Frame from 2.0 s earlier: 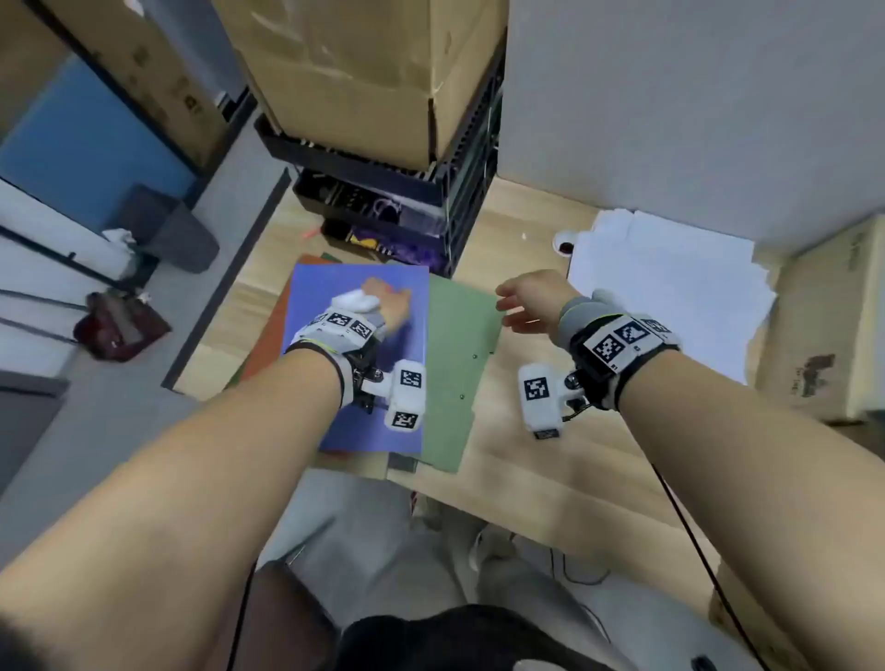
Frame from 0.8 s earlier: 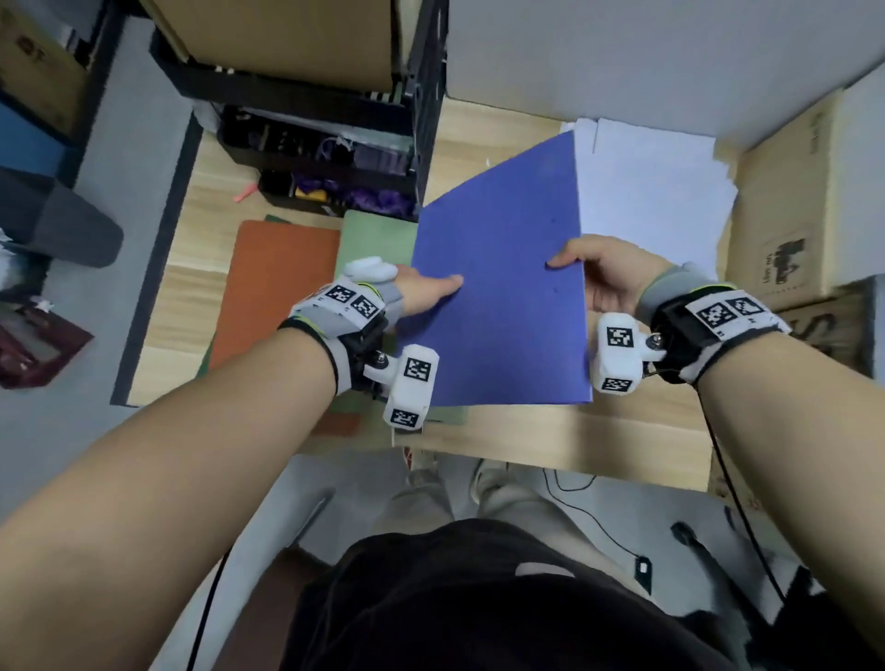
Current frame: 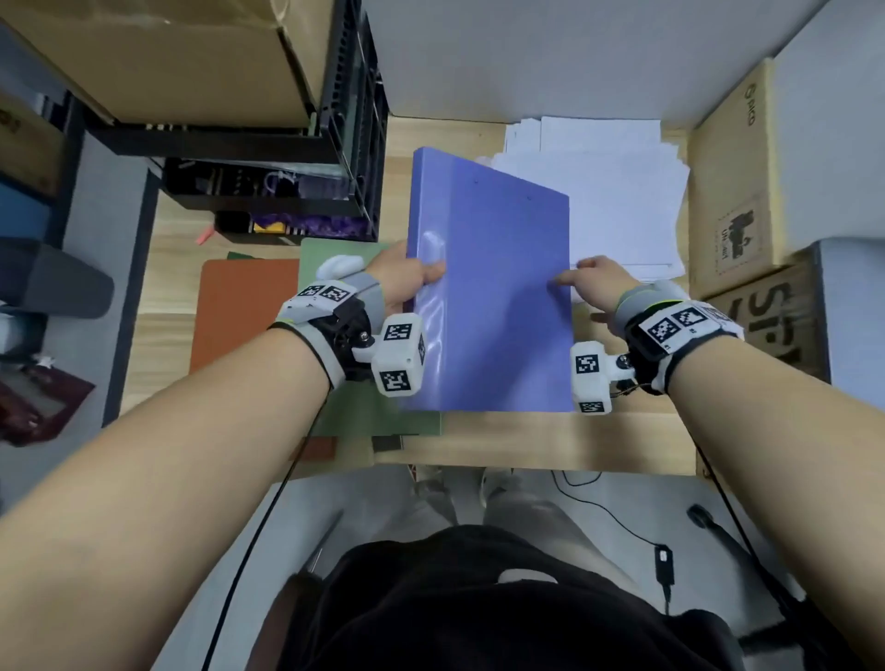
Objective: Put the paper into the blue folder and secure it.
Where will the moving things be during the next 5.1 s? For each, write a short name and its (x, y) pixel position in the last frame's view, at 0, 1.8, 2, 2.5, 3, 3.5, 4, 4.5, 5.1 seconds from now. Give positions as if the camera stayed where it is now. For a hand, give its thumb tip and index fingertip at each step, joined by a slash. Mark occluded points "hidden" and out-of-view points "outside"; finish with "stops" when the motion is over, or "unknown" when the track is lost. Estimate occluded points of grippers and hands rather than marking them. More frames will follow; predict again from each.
blue folder: (492, 288) (424, 344) (420, 351) stops
sheaf of white paper: hidden hidden hidden hidden (584, 196) (594, 170) (519, 248) (517, 223) (517, 240)
left hand: (449, 270)/(442, 261) (342, 312)/(346, 284) (370, 335)/(367, 325) (477, 289)/(489, 268) (500, 312)/(516, 281) (500, 281)/(498, 263) (495, 225)/(466, 246) (465, 249)/(456, 222) (455, 263)/(454, 242)
right hand: (553, 281)/(563, 280) (485, 325)/(495, 337) (497, 326)/(501, 338) (602, 254)/(604, 261) (595, 234)/(601, 248) (614, 170)/(616, 170) (577, 231)/(567, 230) (557, 239)/(559, 218) (552, 264)/(556, 238)

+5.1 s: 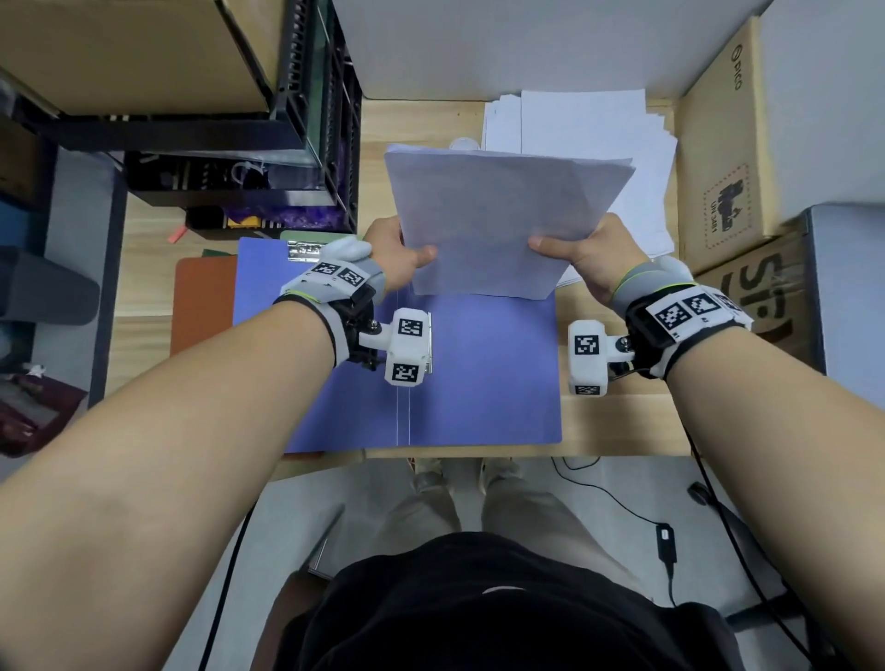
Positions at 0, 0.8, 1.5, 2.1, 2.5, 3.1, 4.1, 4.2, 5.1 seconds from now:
sheaf of white paper: (495, 221) (506, 282) (499, 342) (500, 344) (489, 335) (486, 341) stops
left hand: (432, 249)/(430, 227) (445, 289)/(433, 299) (427, 382)/(402, 358) (400, 285)/(411, 311) (415, 304)/(410, 299) (414, 295)/(417, 311) (430, 375)/(406, 353) (430, 375)/(406, 353) (402, 349)/(372, 331)
right hand: (532, 246)/(535, 218) (524, 284)/(543, 285) (528, 336)/(550, 344) (523, 338)/(550, 345) (509, 331)/(539, 336) (506, 339)/(537, 341) (509, 338)/(542, 343) (508, 338)/(542, 341) (534, 333)/(533, 325)

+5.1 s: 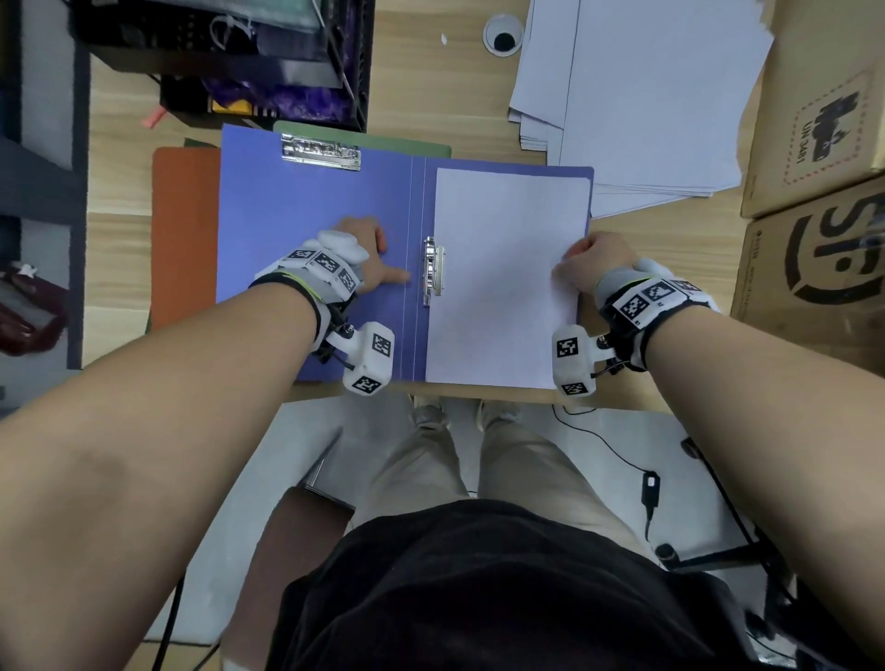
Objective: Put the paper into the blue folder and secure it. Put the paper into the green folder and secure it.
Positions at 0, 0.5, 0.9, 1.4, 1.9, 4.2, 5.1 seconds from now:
blue folder: (409, 266) (409, 267) (399, 262) (521, 266) (526, 277) (626, 347) (626, 347)
green folder with dark lining: (371, 140) (371, 140) (371, 140) (371, 140) (371, 140) (354, 246) (448, 223)
left hand: (411, 276)/(379, 251) (310, 252)/(221, 209) (292, 124)/(249, 161) (482, 129)/(456, 192) (482, 260)/(441, 258) (335, 264)/(274, 231) (488, 140)/(462, 187)
right hand: (563, 269)/(563, 260) (488, 259)/(499, 241) (478, 256)/(490, 251) (597, 138)/(581, 201) (581, 262)/(584, 265) (445, 244)/(447, 246) (505, 197)/(499, 189)

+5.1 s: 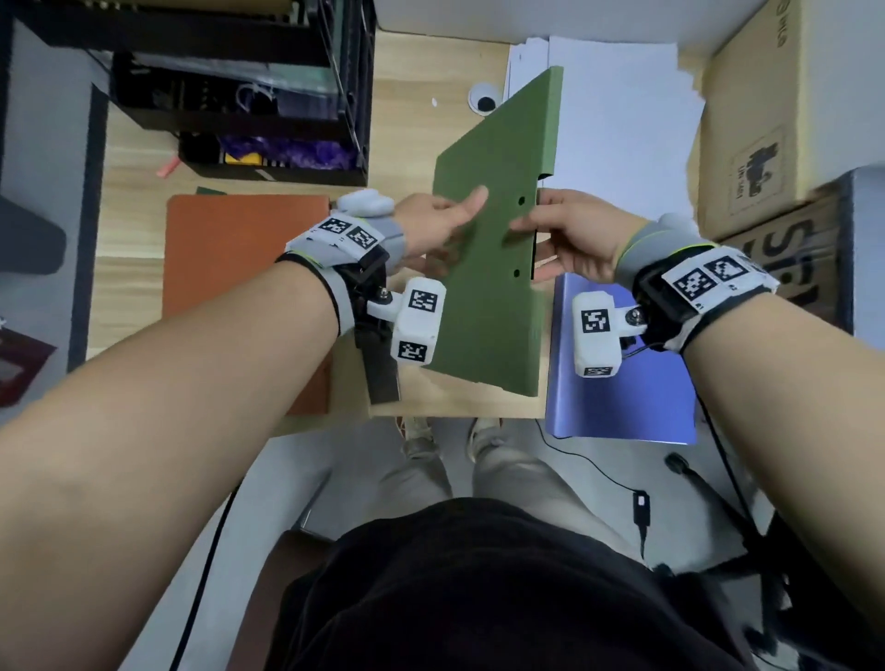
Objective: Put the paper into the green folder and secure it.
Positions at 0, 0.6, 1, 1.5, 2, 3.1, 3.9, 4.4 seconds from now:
green folder with dark lining: (495, 242) (477, 256) (472, 262) (475, 267) (474, 269) (468, 286) (476, 283) (460, 272)
left hand: (496, 182)/(467, 222) (433, 224)/(411, 237) (428, 237)/(397, 248) (419, 259)/(399, 259) (423, 257)/(404, 253) (430, 288)/(404, 290) (431, 292)/(404, 291) (483, 185)/(423, 201)
right hand: (510, 228)/(505, 222) (542, 246)/(539, 242) (556, 260)/(546, 253) (546, 265)/(552, 255) (549, 268)/(548, 256) (538, 271)/(539, 263) (532, 256)/(538, 254) (517, 158)/(482, 217)

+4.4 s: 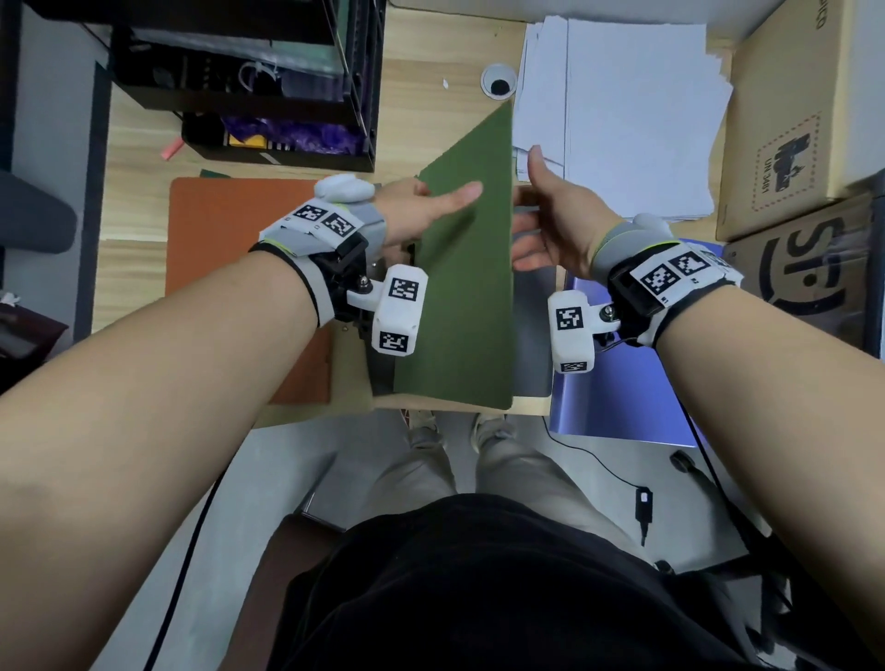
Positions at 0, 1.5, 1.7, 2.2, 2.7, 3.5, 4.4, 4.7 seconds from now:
green folder with dark lining: (463, 270) (418, 290) (429, 309) stops
sheaf of white paper: hidden hidden (647, 109) (659, 100) (667, 99) (533, 134) (523, 159) (522, 163)
left hand: (490, 176)/(429, 191) (430, 227)/(425, 216) (495, 215)/(497, 195) (605, 189)/(565, 180) (586, 169)/(595, 151) (449, 219)/(466, 181) (465, 190)/(445, 151) (452, 195)/(436, 170)
right hand: (528, 148)/(489, 210) (535, 219)/(529, 220) (606, 180)/(594, 173) (629, 179)/(613, 186) (629, 176)/(617, 165) (570, 210)/(563, 194) (552, 194)/(558, 168) (549, 198)/(559, 169)

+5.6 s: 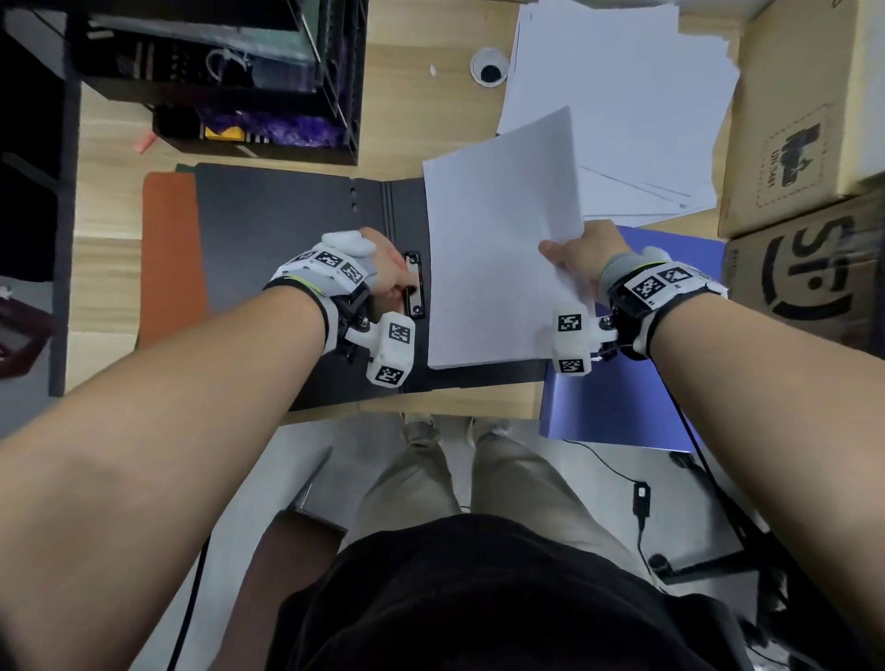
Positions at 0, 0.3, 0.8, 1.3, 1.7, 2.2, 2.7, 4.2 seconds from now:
green folder with dark lining: (380, 277) (386, 271) (390, 264) (385, 269) (383, 269) (384, 266) (379, 260) (281, 313)
sheaf of white paper: (501, 249) (497, 260) (495, 264) (482, 270) (477, 270) (478, 271) (465, 271) (461, 285)
left hand: (421, 281)/(401, 285) (438, 277)/(395, 276) (427, 280)/(402, 276) (412, 292)/(409, 284) (420, 291)/(411, 282) (435, 283)/(406, 280) (414, 281)/(394, 271) (245, 158)/(202, 146)
right hand: (546, 244)/(557, 252) (538, 251)/(547, 258) (537, 257)/(549, 263) (516, 259)/(548, 266) (510, 265)/(530, 266) (512, 265)/(533, 262) (510, 276)/(523, 276) (423, 282)/(444, 261)

